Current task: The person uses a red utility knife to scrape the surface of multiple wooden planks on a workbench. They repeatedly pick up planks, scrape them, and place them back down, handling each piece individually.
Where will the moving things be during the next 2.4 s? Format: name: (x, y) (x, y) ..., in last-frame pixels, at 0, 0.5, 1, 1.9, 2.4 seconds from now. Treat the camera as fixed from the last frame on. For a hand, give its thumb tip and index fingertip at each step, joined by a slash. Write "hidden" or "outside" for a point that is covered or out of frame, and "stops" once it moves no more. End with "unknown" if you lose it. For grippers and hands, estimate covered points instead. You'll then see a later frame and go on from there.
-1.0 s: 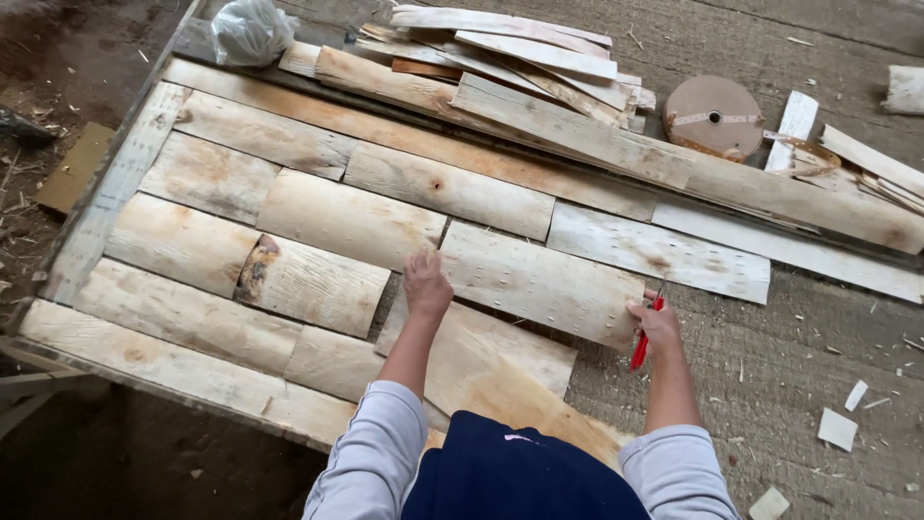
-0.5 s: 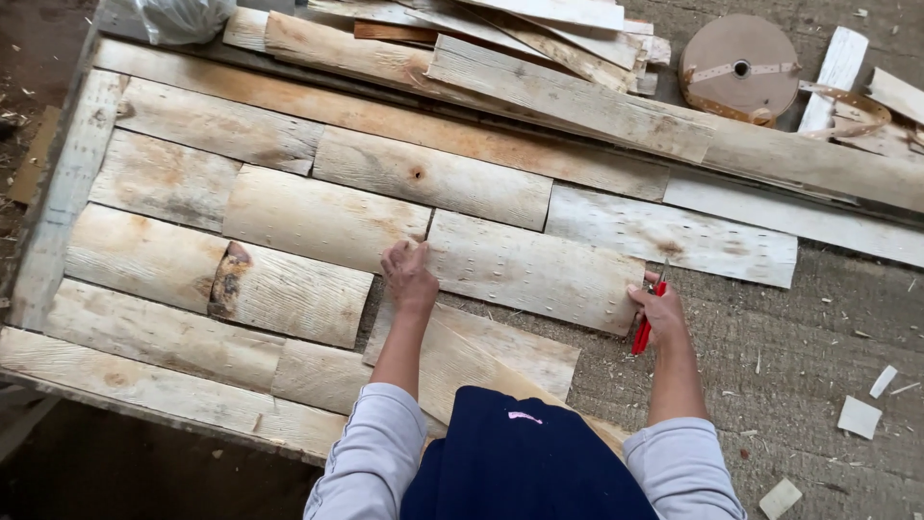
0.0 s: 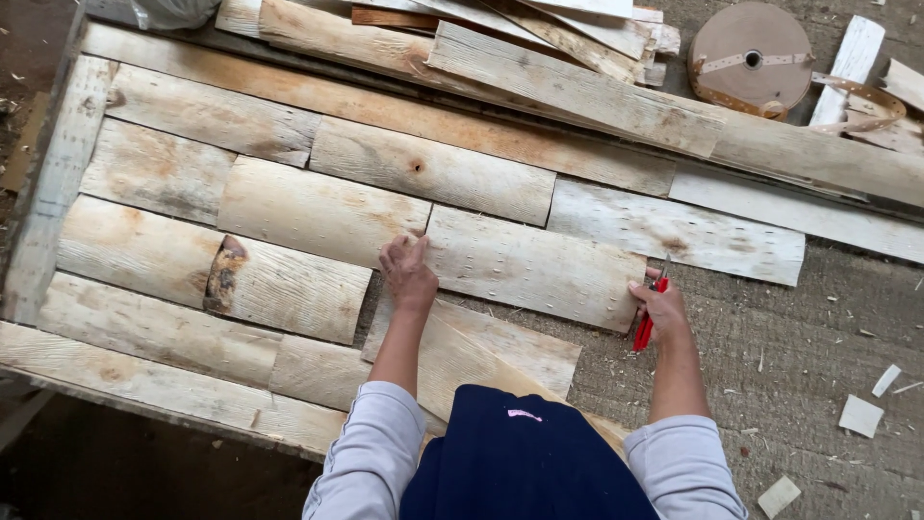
red utility knife: (651, 311) (646, 314) (610, 256) (574, 242) (676, 241)
left hand: (418, 262)/(426, 241) (428, 263)/(425, 242) (499, 265)/(502, 244) (547, 276)/(550, 242) (574, 276)/(573, 243)
right hand: (631, 287)/(644, 272) (628, 289)/(646, 277) (594, 272)/(604, 257) (566, 255)/(577, 237) (659, 258)/(664, 248)

